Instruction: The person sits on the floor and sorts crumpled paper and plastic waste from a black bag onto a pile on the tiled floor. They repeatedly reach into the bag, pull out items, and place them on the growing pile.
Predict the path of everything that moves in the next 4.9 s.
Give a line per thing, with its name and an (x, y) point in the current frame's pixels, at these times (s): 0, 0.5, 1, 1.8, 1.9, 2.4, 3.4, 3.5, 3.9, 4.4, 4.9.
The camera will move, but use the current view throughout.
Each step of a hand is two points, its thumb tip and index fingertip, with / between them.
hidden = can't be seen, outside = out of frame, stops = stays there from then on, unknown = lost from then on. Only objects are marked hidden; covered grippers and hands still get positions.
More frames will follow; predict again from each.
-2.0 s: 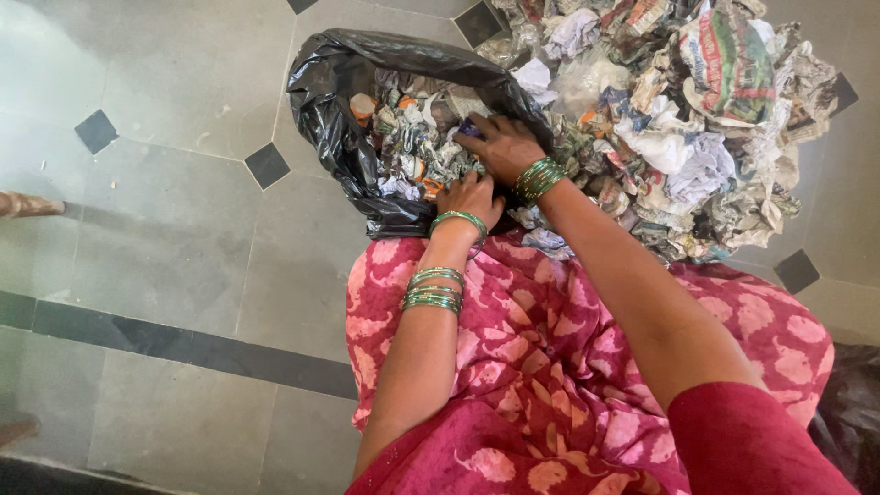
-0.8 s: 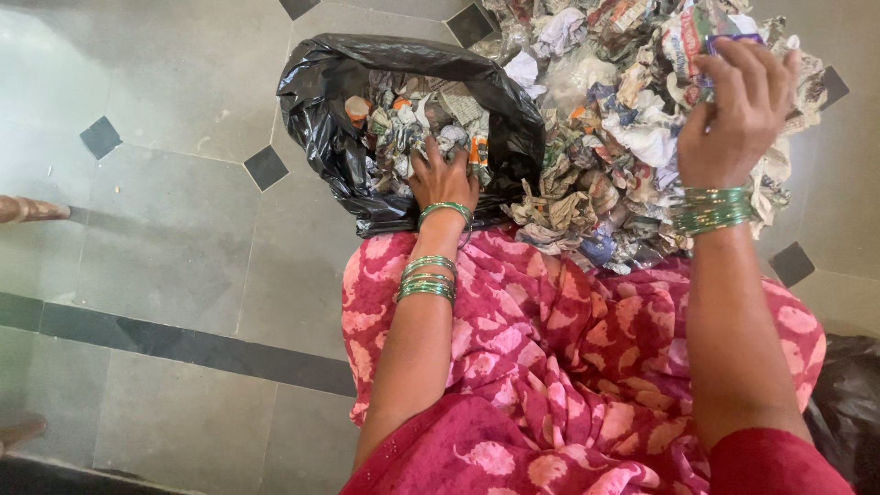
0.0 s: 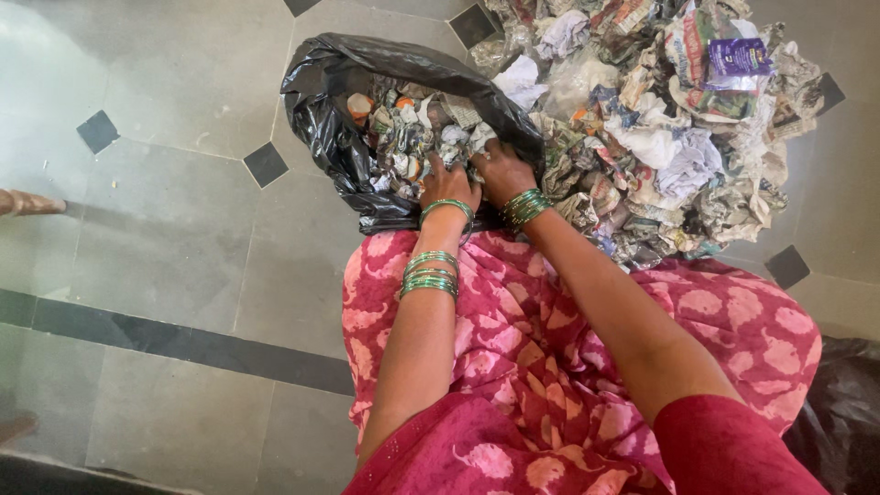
orange printed newspaper scrap: (497, 158) (508, 166) (715, 78) (796, 15) (804, 19) hidden hidden hidden hidden hidden hidden
crumpled white paper: (480, 136) (480, 136) (480, 136) (480, 136) (481, 130) (516, 138) (482, 133) (482, 133) (482, 133) hidden hidden
left hand: (478, 185)/(458, 166) (478, 186)/(456, 168) (475, 187)/(463, 172) (474, 139)/(466, 128) (475, 134)/(469, 126) (511, 144)/(510, 132) (505, 183)/(498, 162) (510, 196)/(501, 172) (502, 202)/(500, 193) (493, 201)/(489, 206) (493, 200)/(489, 202)
right hand: (482, 183)/(474, 160) (499, 169)/(502, 157) (716, 86)/(716, 72) (785, 5)/(790, 13) (792, 4)/(800, 17) (752, 16)/outside (648, 55)/(640, 53) (627, 61)/(622, 55) (550, 91)/(538, 78) (489, 153)/(463, 131) (492, 168)/(480, 152)

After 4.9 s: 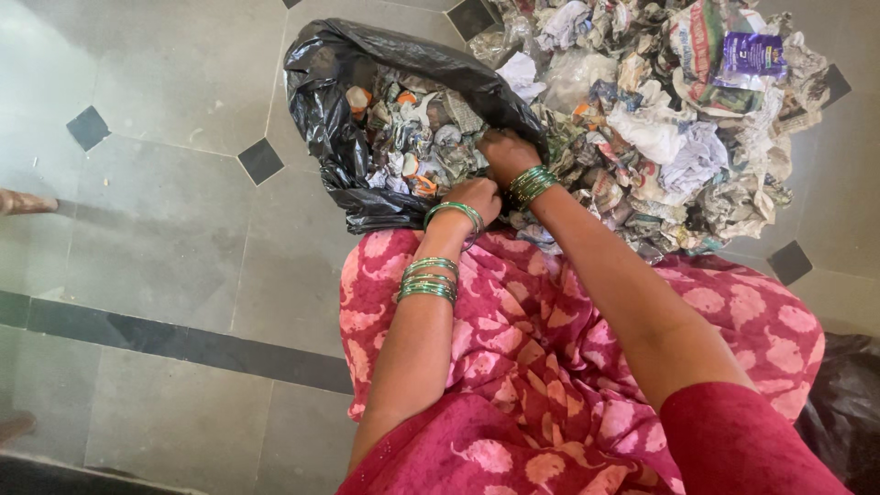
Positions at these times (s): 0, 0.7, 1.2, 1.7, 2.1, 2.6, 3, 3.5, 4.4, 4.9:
crumpled white paper: hidden (595, 147) (646, 168) (646, 168) (646, 168) (646, 168) (646, 168) hidden hidden hidden
bluish-white paper wad: (447, 136) (447, 136) (447, 136) hidden hidden hidden (497, 136) (566, 155) (561, 162) (557, 160)
left hand: (494, 197)/(490, 200) (476, 174)/(467, 166) (467, 174)/(455, 153) (474, 167)/(460, 131) (472, 178)/(455, 135) (477, 180)/(455, 143) (517, 152)/(492, 128) (569, 173)/(562, 141) (555, 171)/(548, 144) (532, 137)/(521, 129)
right hand: (493, 165)/(480, 149) (599, 151)/(607, 132) (641, 181)/(656, 160) (637, 192)/(665, 170) (658, 180)/(669, 176) (667, 191)/(670, 177) (635, 178)/(646, 160) (591, 182)/(619, 139) (625, 131)/(625, 125) (624, 137)/(628, 128)

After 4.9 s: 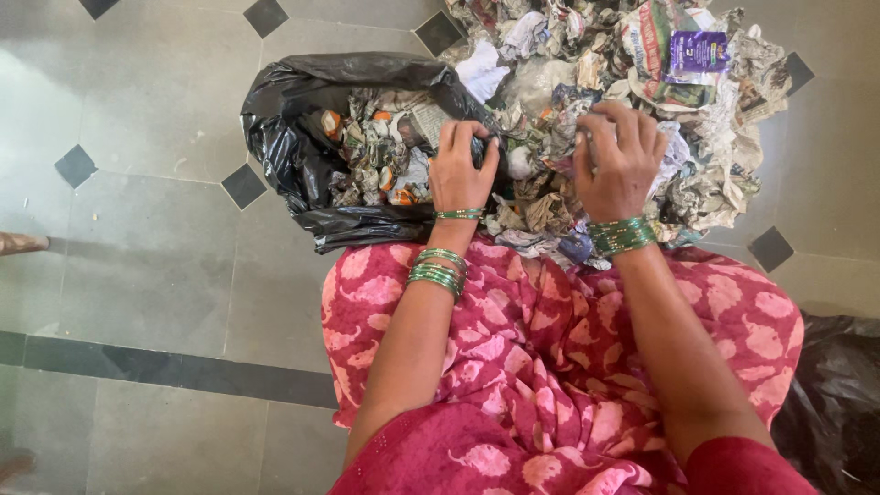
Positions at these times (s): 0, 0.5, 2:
black plastic garbage bag: (374, 148) (379, 150) (402, 135)
left hand: (494, 142)/(483, 135) (499, 140)/(494, 109) (297, 146)/(322, 125)
right hand: (581, 136)/(582, 128) (510, 174)/(520, 173) (456, 196)/(446, 162)

